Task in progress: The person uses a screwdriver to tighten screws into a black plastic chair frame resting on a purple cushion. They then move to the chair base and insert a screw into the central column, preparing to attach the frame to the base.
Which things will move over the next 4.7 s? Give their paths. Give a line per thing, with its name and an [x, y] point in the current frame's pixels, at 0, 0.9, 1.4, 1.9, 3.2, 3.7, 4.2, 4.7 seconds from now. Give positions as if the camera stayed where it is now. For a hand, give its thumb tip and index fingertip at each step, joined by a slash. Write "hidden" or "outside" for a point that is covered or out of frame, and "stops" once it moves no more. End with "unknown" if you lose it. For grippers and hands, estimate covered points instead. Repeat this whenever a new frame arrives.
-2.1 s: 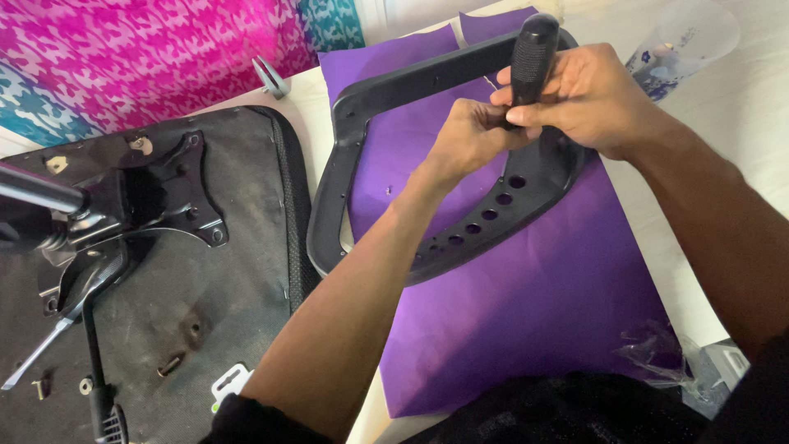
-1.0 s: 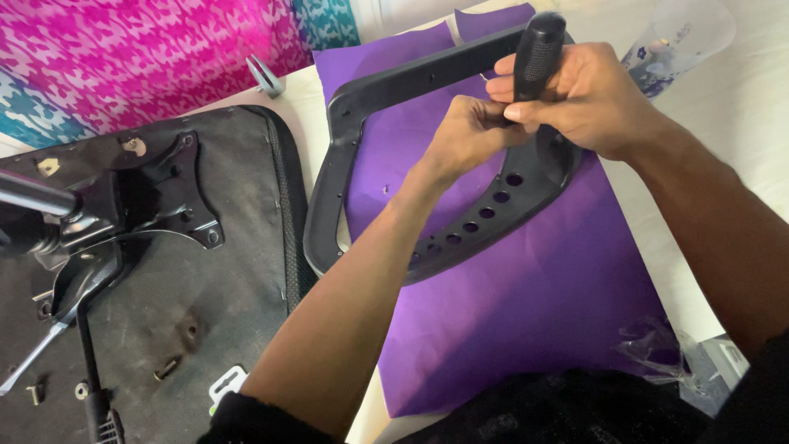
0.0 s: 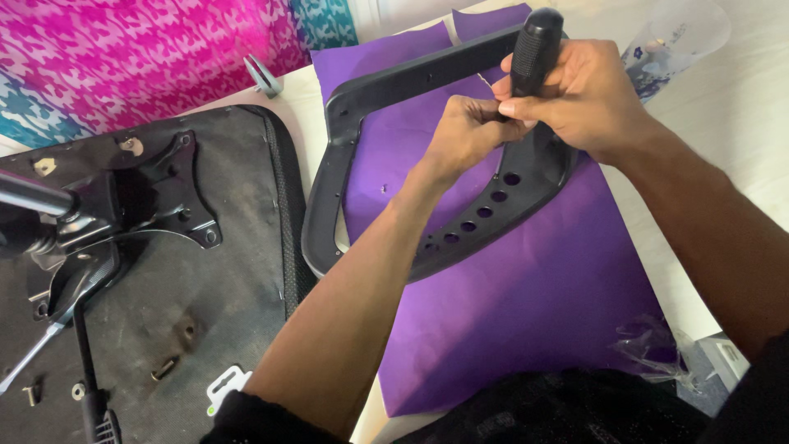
right hand: [509, 105]/[506, 75] [509, 108]/[497, 64] [490, 98]/[505, 72] [512, 113]/[497, 76] [500, 96]/[507, 78] [515, 106]/[499, 77] [509, 92]/[511, 62] [508, 98]/[502, 58]

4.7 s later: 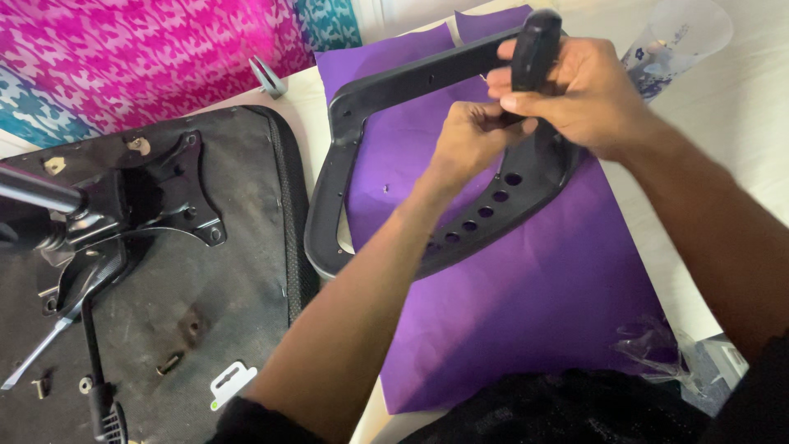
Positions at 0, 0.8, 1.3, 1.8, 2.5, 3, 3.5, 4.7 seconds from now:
left hand: [534, 122]/[533, 117] [521, 138]/[520, 137] [523, 122]/[517, 119] [533, 132]/[531, 128] [527, 144]/[528, 138] [523, 120]/[525, 118] [522, 125]/[515, 120] [524, 124]/[519, 122]
right hand: [511, 98]/[504, 58] [506, 111]/[490, 73] [495, 96]/[504, 82] [514, 111]/[498, 84] [507, 122]/[492, 85] [499, 106]/[494, 86] [496, 103]/[499, 80] [498, 100]/[494, 76]

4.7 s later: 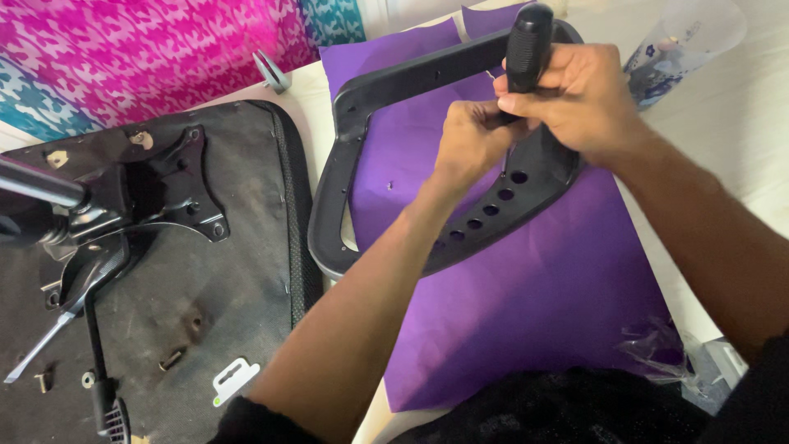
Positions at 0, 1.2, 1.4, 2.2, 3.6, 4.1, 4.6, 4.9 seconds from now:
black-handled screwdriver: [521, 78] [529, 78] [530, 77] [525, 78] [540, 82] [522, 78] stops
right hand: [504, 97]/[500, 73] [514, 100]/[505, 72] [500, 91]/[517, 74] [497, 99]/[515, 79] [522, 107]/[509, 75] [504, 101]/[507, 84] [510, 103]/[502, 76] [506, 97]/[510, 73]

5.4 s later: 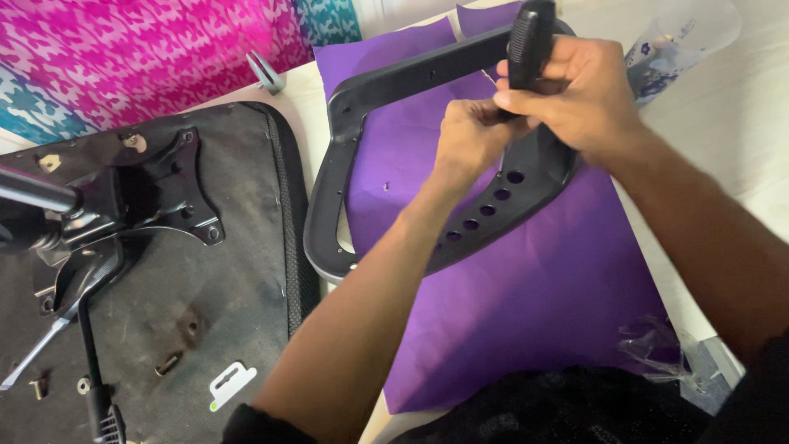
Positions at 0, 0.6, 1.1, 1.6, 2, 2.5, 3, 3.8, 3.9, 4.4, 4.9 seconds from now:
left hand: [531, 121]/[520, 122] [526, 141]/[525, 134] [517, 126]/[513, 129] [528, 133]/[525, 127] [528, 121]/[522, 119] [531, 129]/[532, 121] [528, 120]/[526, 113] [511, 115]/[508, 111] [522, 123]/[519, 114] [525, 132]/[521, 130] [527, 119]/[518, 124]
right hand: [501, 92]/[504, 67] [511, 113]/[493, 82] [492, 95]/[502, 78] [516, 109]/[500, 83] [502, 93]/[513, 80] [520, 102]/[507, 76] [500, 89]/[510, 69] [491, 89]/[509, 49] [494, 88]/[511, 68] [514, 101]/[500, 77] [493, 86]/[506, 72]

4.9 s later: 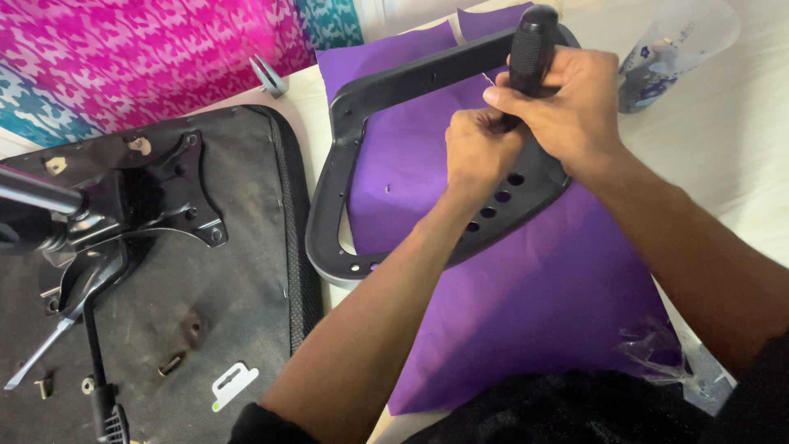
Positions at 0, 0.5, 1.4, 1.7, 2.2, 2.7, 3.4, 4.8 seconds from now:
right hand: [494, 91]/[506, 76] [509, 108]/[497, 77] [515, 104]/[506, 72] [496, 92]/[508, 65] [505, 108]/[492, 73] [494, 96]/[503, 71] [488, 97]/[508, 72] [497, 95]/[512, 72]

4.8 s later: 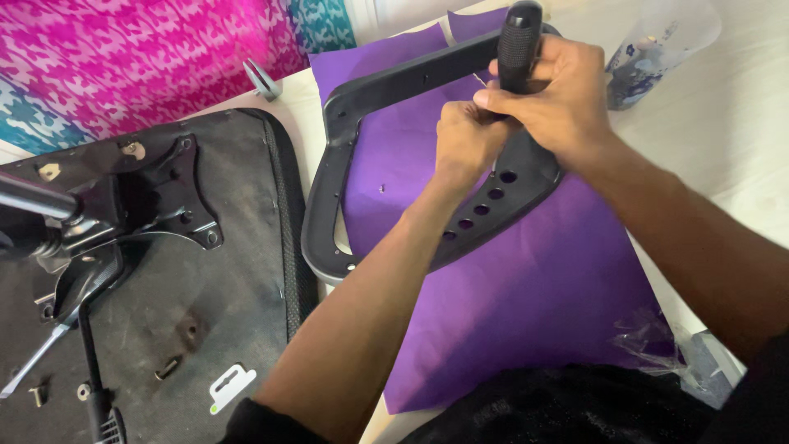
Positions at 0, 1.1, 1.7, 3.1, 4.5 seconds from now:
left hand: [517, 120]/[507, 130] [522, 123]/[522, 121] [525, 121]/[521, 121] [522, 124]/[520, 119] [524, 119]/[523, 114]

